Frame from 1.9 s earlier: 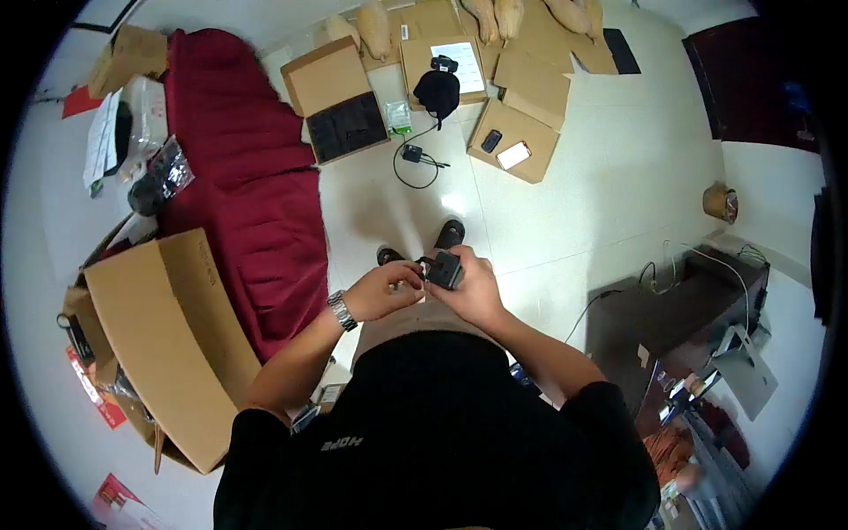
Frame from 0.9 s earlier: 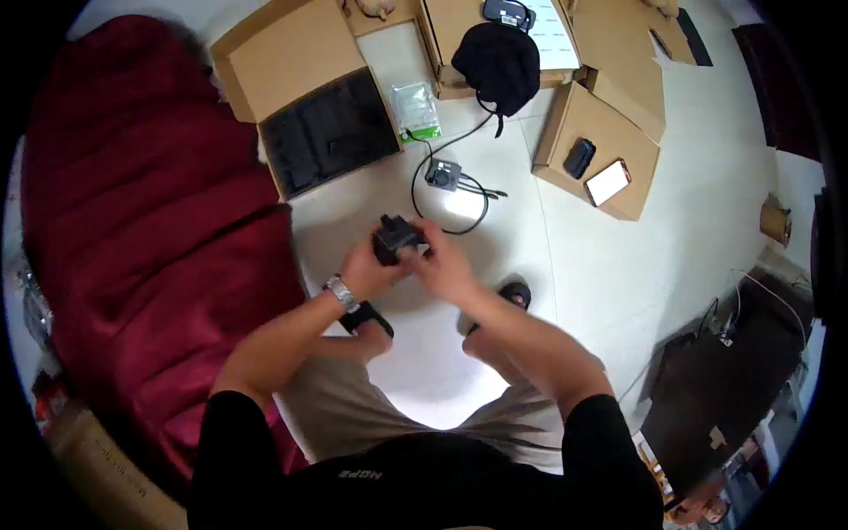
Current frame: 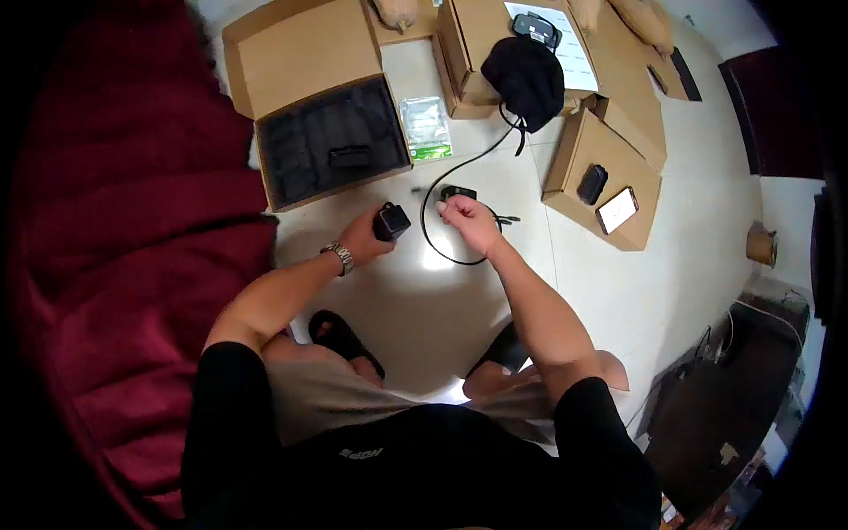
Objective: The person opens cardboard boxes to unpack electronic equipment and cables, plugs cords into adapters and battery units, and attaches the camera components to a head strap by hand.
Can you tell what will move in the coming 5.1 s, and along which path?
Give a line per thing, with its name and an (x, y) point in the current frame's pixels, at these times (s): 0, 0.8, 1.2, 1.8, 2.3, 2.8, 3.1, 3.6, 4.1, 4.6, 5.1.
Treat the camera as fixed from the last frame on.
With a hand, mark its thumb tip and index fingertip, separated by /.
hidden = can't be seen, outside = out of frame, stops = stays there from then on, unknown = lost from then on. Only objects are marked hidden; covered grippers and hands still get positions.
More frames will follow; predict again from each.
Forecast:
black power bank with display: (391, 223) (393, 224) (391, 225) (388, 230) (391, 232) (398, 239) (402, 235) (385, 220) (381, 215) (393, 223) (409, 237)
left hand: (394, 244)/(388, 212) (395, 246)/(387, 211) (390, 241)/(384, 210) (393, 246)/(392, 217) (394, 248)/(392, 218) (400, 257)/(400, 234) (415, 249)/(411, 234) (396, 233)/(392, 208) (390, 227)/(380, 194) (392, 231)/(396, 194) (406, 232)/(413, 229)
right hand: (439, 207)/(445, 219) (431, 213)/(424, 228) (416, 224)/(416, 223) (412, 230)/(417, 226) (419, 236)/(425, 233) (422, 254)/(430, 250) (443, 313)/(447, 295) (428, 339)/(431, 321) (452, 354)/(448, 342) (441, 362)/(445, 346) (435, 356)/(432, 344)

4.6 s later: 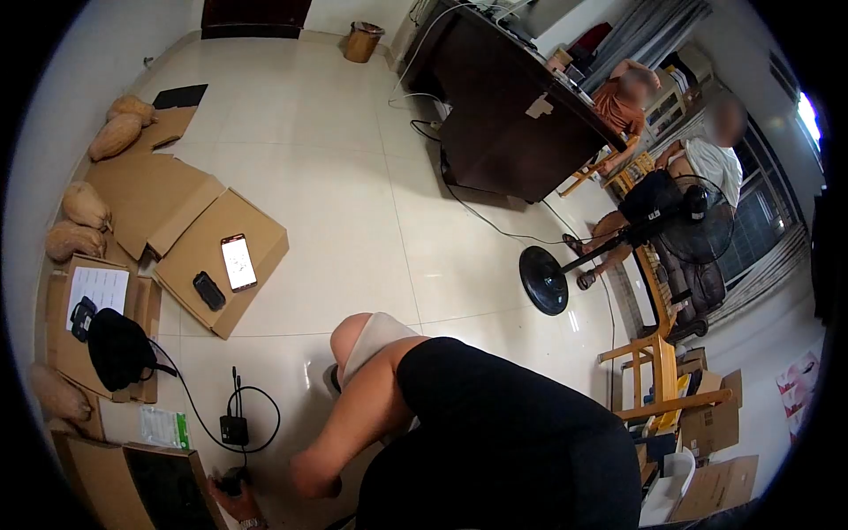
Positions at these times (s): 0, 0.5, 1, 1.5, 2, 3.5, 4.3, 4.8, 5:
left hand: (239, 485)/(209, 475) (237, 478)/(235, 472) (232, 481)/(225, 473) (235, 483)/(227, 473) (235, 486)/(221, 482) (241, 490)/(217, 483) (245, 493)/(217, 478) (247, 491)/(216, 475) (253, 495)/(212, 471)

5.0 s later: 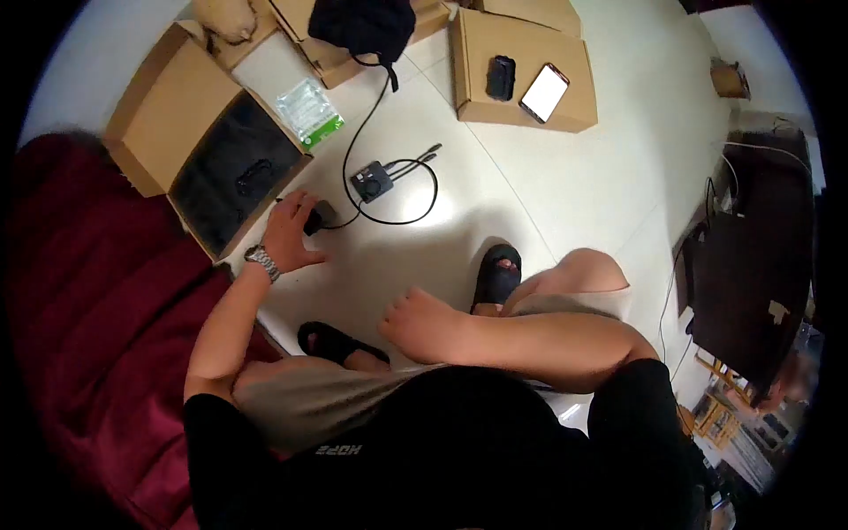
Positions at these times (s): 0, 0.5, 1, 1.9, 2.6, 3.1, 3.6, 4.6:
black fan-vented box with cables: (371, 182) (382, 178) (373, 176) hidden hidden (363, 211) (348, 206) (334, 207)
left hand: (322, 251)/(316, 196) (386, 203)/(375, 167) (374, 197)/(368, 162) (366, 219)/(351, 186) (391, 248)/(383, 209) (365, 231)/(344, 183) (345, 229)/(327, 168) (304, 224)/(331, 170)
right hand: (406, 342)/(398, 332) (404, 357)/(402, 346) (425, 335)/(416, 324) (380, 165)/(381, 171) (382, 202)/(384, 198) (408, 122)/(409, 118) (364, 190)/(335, 181) (326, 164)/(314, 155)

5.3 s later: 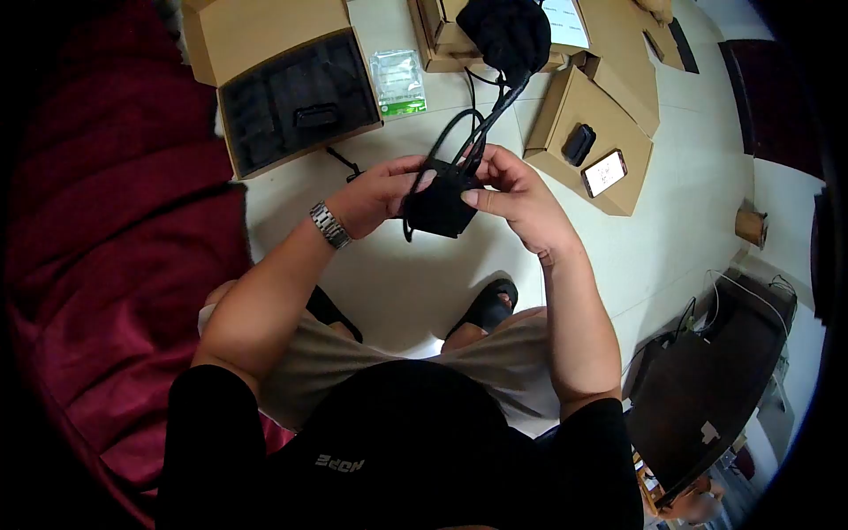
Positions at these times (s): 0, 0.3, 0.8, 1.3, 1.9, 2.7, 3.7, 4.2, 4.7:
black fan-vented box with cables: (441, 200) (446, 196) (454, 195) (447, 194) (411, 172) (423, 180) (412, 200) (385, 174) (401, 190)
left hand: (429, 176)/(447, 172) (432, 163)/(446, 169) (420, 146)/(439, 160) (443, 231)/(451, 172) (424, 183)/(397, 142) (411, 170)/(409, 146) (414, 161)/(429, 172) (361, 131)/(386, 140) (368, 137)/(380, 144)
right hand: (468, 198)/(463, 157) (468, 193)/(465, 161) (469, 193)/(467, 166) (462, 213)/(455, 175) (452, 190)/(459, 162) (460, 181)/(462, 151) (435, 195)/(428, 171) (431, 194)/(408, 219) (461, 200)/(460, 192)

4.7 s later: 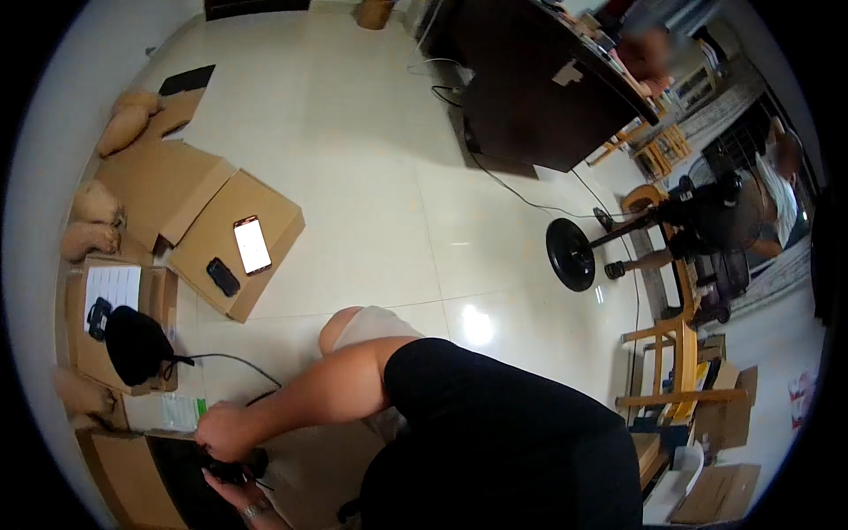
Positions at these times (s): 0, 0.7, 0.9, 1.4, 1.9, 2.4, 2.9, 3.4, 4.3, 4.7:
black power bank with display: (238, 476) (238, 476) (238, 476) (242, 473) (246, 465) (234, 470) (210, 501) (221, 518) (218, 504) (212, 515)
black fan-vented box with cables: (229, 466) (238, 461) (247, 456) (229, 445) (218, 427) (194, 410) (177, 422) (175, 441) (176, 425) (177, 426)
left hand: (202, 471)/(213, 455) (233, 459)/(237, 458) (246, 455)/(252, 450) (249, 477)/(249, 479) (261, 467)/(235, 469) (243, 464)/(236, 476) (209, 510)/(187, 505) outside/(190, 500) (223, 494)/(197, 497) (219, 503)/(194, 511)
right hand: (217, 454)/(218, 447) (232, 455)/(229, 445) (236, 448)/(233, 441) (228, 435)/(229, 425) (214, 418)/(220, 409) (183, 375)/(194, 383) (173, 354)/(177, 369) (164, 377)/(169, 395) stops

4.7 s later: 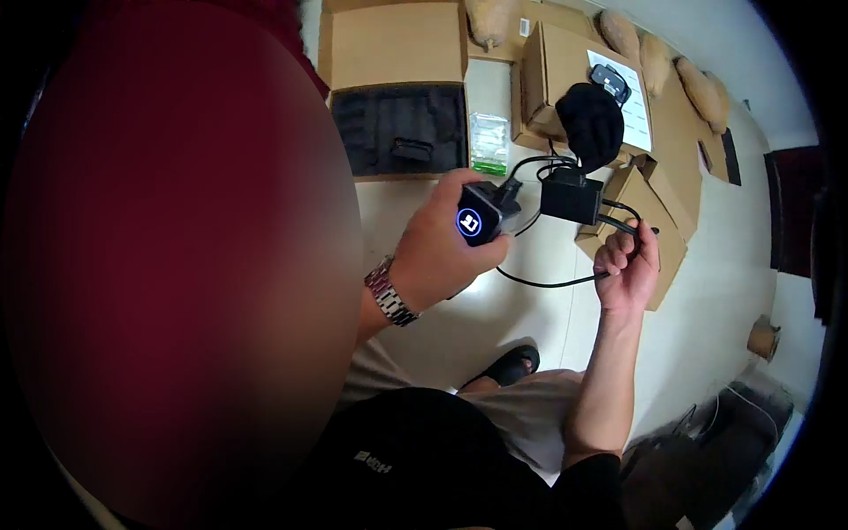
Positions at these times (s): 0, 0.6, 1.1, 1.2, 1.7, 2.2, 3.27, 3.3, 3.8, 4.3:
black power bank with display: (482, 219) (457, 208) (409, 151) (404, 147) (432, 162) (496, 272) (493, 264) (490, 262) (460, 234) (457, 232)
black fan-vented box with cables: (571, 196) (578, 199) (644, 221) (647, 224) (660, 237) (672, 228) (579, 239) (580, 236) (567, 218) (556, 218)
left hand: (501, 240)/(479, 180) (490, 214)/(447, 159) (443, 161)/(394, 105) (438, 157)/(385, 102) (444, 174)/(422, 117) (482, 289)/(511, 248) (494, 233)/(514, 191) (487, 227)/(513, 187) (426, 201)/(498, 148) (429, 207)/(492, 147)
right hand: (644, 223)/(633, 222) (658, 228)/(647, 232) (705, 263)/(698, 262) (708, 265)/(701, 264) (721, 277)/(717, 279) (728, 270)/(724, 269) (677, 274)/(659, 279) (675, 281)/(656, 283) (638, 287)/(625, 271) (628, 276)/(620, 261)

